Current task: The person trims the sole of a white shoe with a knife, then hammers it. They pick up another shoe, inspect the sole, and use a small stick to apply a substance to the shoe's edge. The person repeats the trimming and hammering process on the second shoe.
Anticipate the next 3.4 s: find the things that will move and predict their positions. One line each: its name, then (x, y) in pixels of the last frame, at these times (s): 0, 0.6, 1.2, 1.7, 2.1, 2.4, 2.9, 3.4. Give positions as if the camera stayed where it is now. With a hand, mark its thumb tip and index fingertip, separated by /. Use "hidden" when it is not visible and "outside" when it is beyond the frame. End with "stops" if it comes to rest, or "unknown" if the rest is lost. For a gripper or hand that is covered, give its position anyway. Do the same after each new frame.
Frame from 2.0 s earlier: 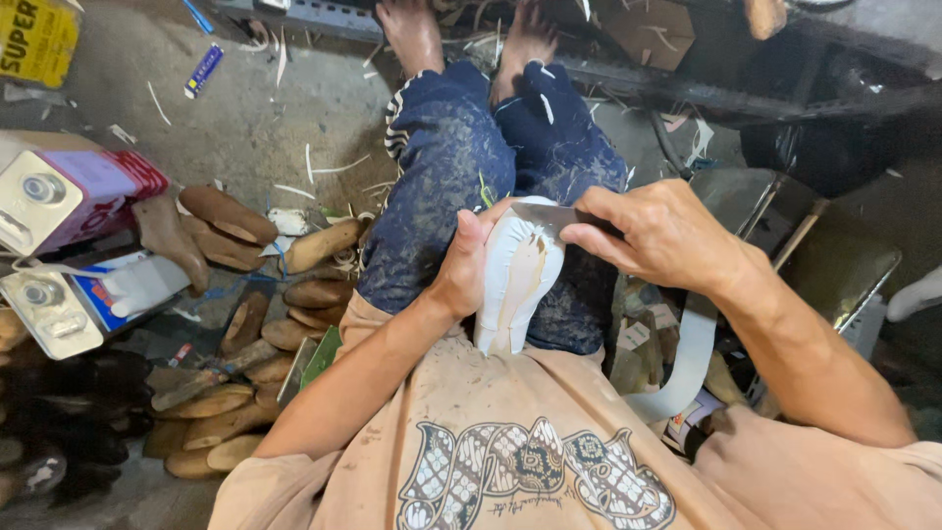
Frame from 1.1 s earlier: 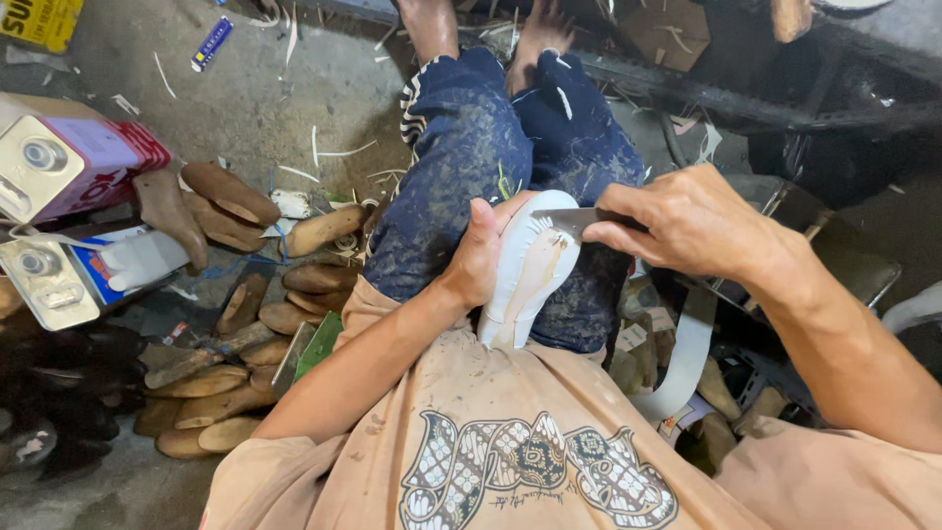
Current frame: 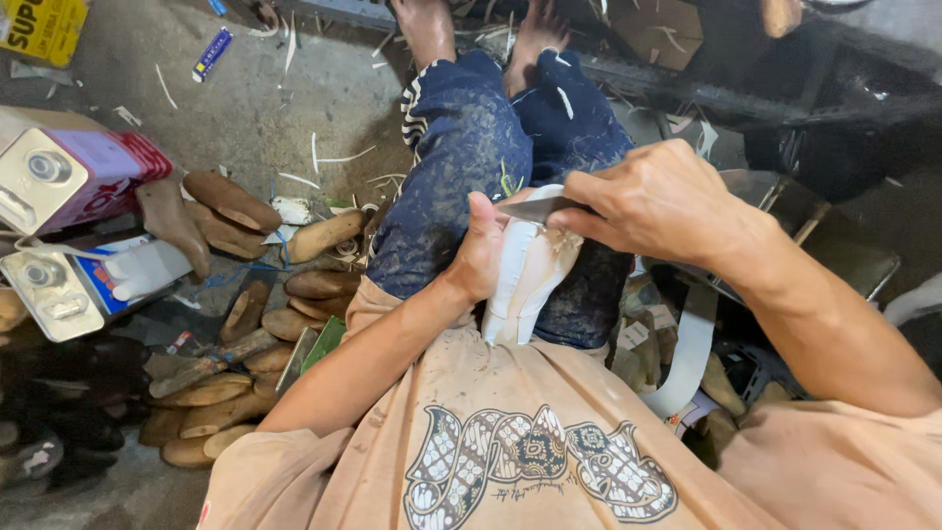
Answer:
white slip-on shoe upper on a wooden last: (530, 268) (527, 260) (526, 258) (532, 259) (524, 230) (522, 239) (527, 245) (524, 252)
flat steel knife: (545, 211) (669, 225) (621, 201) outside outside stops
wooden-handled hammer: (780, 16) (780, 16) (780, 16) (780, 16) outside (804, 82) (724, 339) (762, 297)
left hand: (472, 210)/(562, 210) (548, 246)/(526, 184) (517, 261)/(491, 245) (542, 254)/(520, 199) (551, 284)/(534, 177) (543, 278)/(530, 190) (543, 280)/(536, 197) (543, 281)/(533, 204)
right hand: (564, 229)/(595, 210) (653, 240)/(647, 243) (610, 210)/(602, 205) outside outside (747, 97)/(707, 132) (637, 283)/(643, 263) (652, 265)/(646, 255)

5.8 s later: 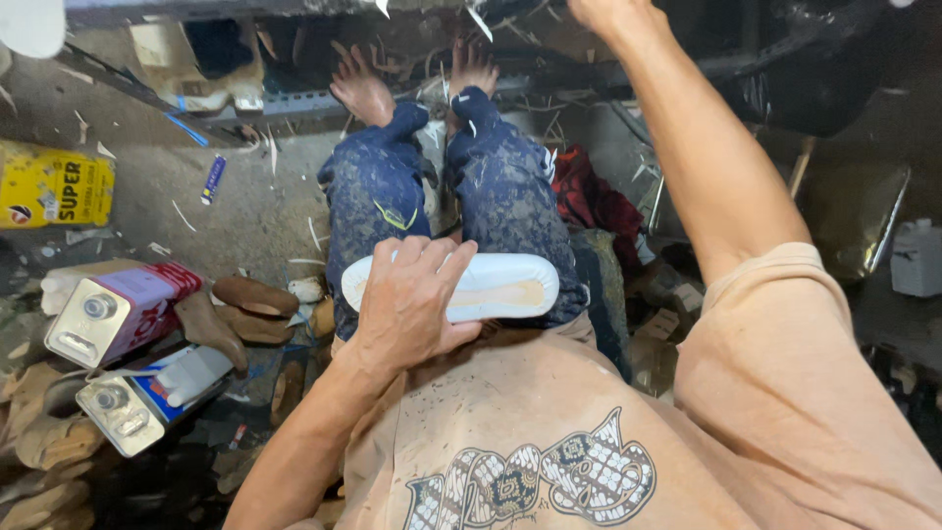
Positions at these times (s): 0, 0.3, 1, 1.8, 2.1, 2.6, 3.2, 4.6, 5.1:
white slip-on shoe upper on a wooden last: (456, 286) (452, 286) (608, 300) (570, 264) (525, 274) (404, 290) (368, 280) (368, 305) (376, 306)
white rubber sole: outside outside outside (351, 239) (308, 270) (282, 283) (313, 284) (322, 318) (336, 324)
left hand: (482, 327)/(475, 253) (467, 340)/(472, 257) outside (355, 263)/(317, 211) (265, 283)/(282, 202) (320, 362)/(234, 203) (350, 354)/(240, 208) (348, 356)/(257, 236) (333, 340)/(281, 245)

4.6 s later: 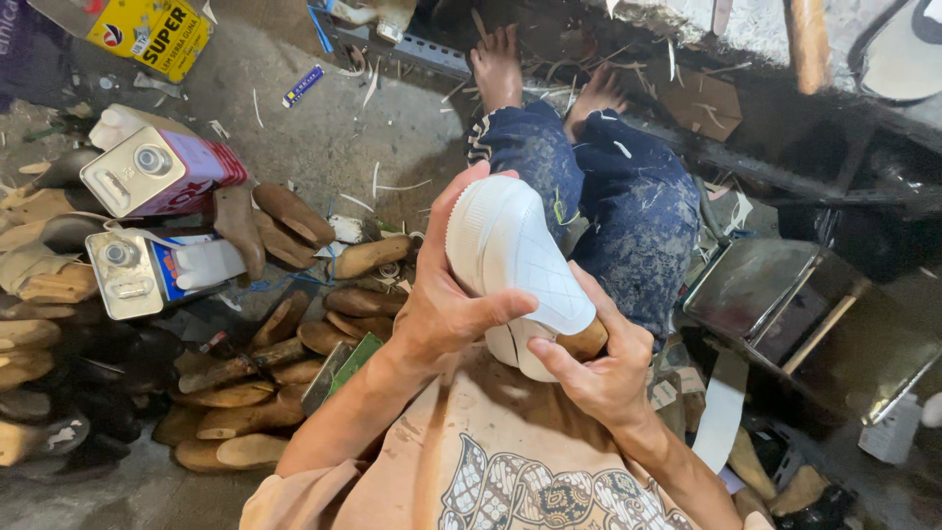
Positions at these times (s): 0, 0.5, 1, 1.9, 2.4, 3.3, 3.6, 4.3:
white slip-on shoe upper on a wooden last: (542, 280) (540, 283) (564, 285) (610, 200) (632, 214) (631, 277) (559, 289) (517, 299)
white rubber sole: (486, 272) (488, 283) (533, 329) (672, 214) (693, 219) (670, 279) (570, 318) (520, 341)
left hand: (538, 322)/(481, 173) (529, 302)/(484, 190) (531, 267)/(498, 187) (636, 242)/(606, 155) (650, 267)/(624, 185) (625, 331)/(641, 259) (517, 394)/(492, 282) (438, 379)/(452, 304)
right hand: (538, 348)/(580, 281) (537, 351)/(579, 287) (603, 376)/(615, 283) (650, 281)/(695, 140) (758, 209)/(686, 142) (703, 215)/(615, 199) (553, 411)/(524, 345) (516, 364)/(525, 298)

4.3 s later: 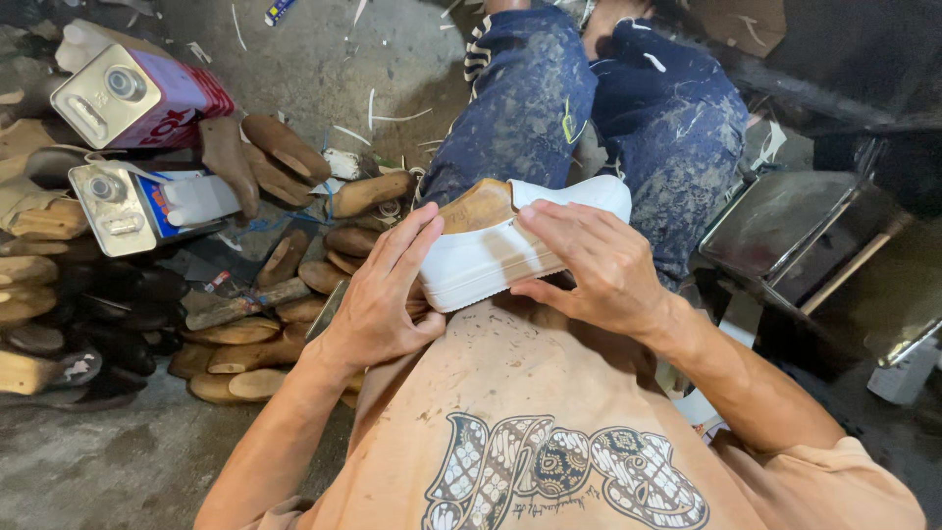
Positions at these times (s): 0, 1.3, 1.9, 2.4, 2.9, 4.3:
white slip-on shoe upper on a wooden last: (515, 221) (638, 194) (623, 224) (639, 225) (637, 227) (628, 222)
white rubber sole: (518, 268) (636, 279) (626, 318) (638, 321) (632, 319) (601, 313)
left hand: (430, 311)/(441, 227) (589, 291)/(600, 267) (589, 311)/(608, 246) (603, 326)/(620, 318) (607, 318)/(604, 234) (565, 317)/(517, 193)
right hand: (513, 293)/(523, 218) (668, 315)/(699, 271) (655, 346)/(747, 239) (635, 354)/(750, 270) (640, 352)/(760, 234) (639, 316)/(704, 237)

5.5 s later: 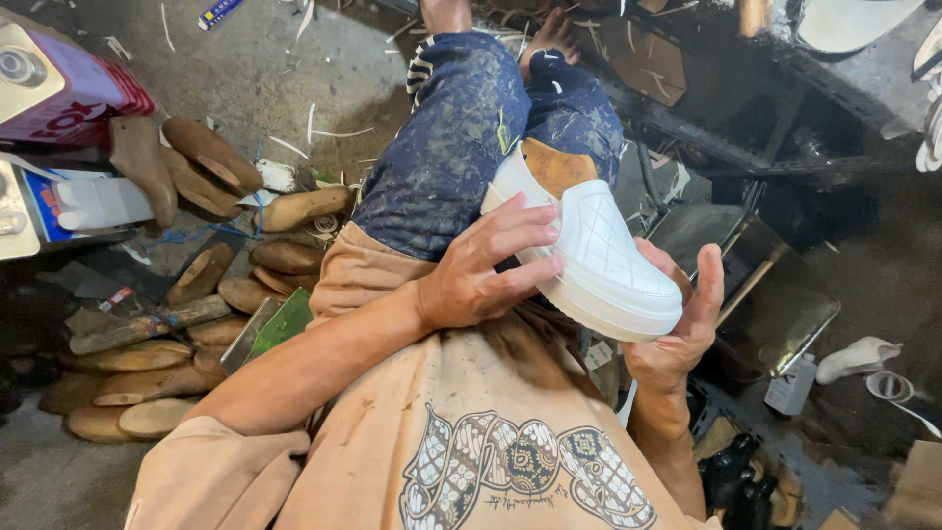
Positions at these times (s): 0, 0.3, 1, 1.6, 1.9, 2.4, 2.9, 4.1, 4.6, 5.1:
white slip-on shoe upper on a wooden last: (584, 228) (590, 226) (526, 246) (489, 31) (491, 45) (548, 183) (578, 205) (587, 190) (587, 154) (531, 238)
white rubber sole: (571, 291) (573, 284) (515, 327) (474, 132) (476, 145) (529, 270) (561, 298) (572, 288) (574, 250) (491, 257)
left hand: (554, 295)/(571, 276) (550, 283)/(557, 247) (491, 216)/(534, 227) outside/(494, 2) (443, 8)/(497, 12) (494, 150)/(552, 156) (551, 326)/(516, 178) (560, 308)/(578, 207) (561, 278)/(579, 164) (482, 341)/(485, 320)
right hand: (601, 314)/(714, 256) (601, 309)/(715, 249) (537, 345)/(582, 314) (589, 220)/(633, 184) (588, 218)/(631, 182) (538, 276)/(595, 208) (560, 293)/(607, 240) outside outside unknown

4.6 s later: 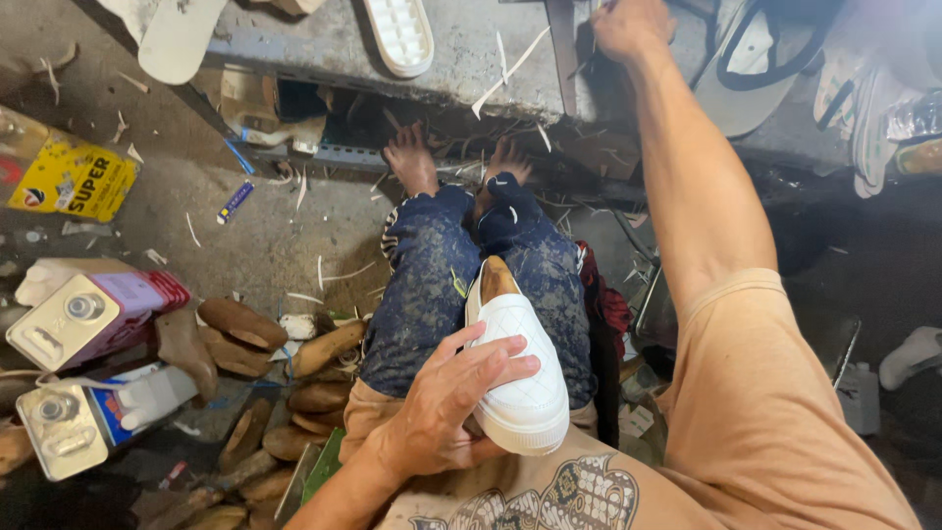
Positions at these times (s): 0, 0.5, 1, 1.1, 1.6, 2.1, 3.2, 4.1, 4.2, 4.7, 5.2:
white slip-on shoe upper on a wooden last: (515, 346) (506, 388) (513, 388) (513, 379) (519, 374) (519, 371) (468, 358) (447, 346) (446, 344) (442, 342) (436, 344)
white rubber sole: (523, 431) (475, 414) (521, 495) (529, 475) (532, 460) (531, 461) (489, 411) (465, 385) (464, 384) (460, 382) (454, 383)
thin yellow stick: hidden hidden (675, 296) (687, 333) (653, 526) (629, 506) (546, 441) (528, 376) (529, 370) (531, 364) (562, 331)
left hand: (525, 444)/(503, 374) (488, 490)/(479, 483) (501, 493)/(507, 449) (511, 486)/(537, 428) (525, 482)/(538, 411) (522, 488)/(538, 412) (458, 473)/(437, 418) (421, 447)/(384, 408) (420, 447)/(382, 406) (414, 443)/(374, 404) (403, 440)/(367, 404)

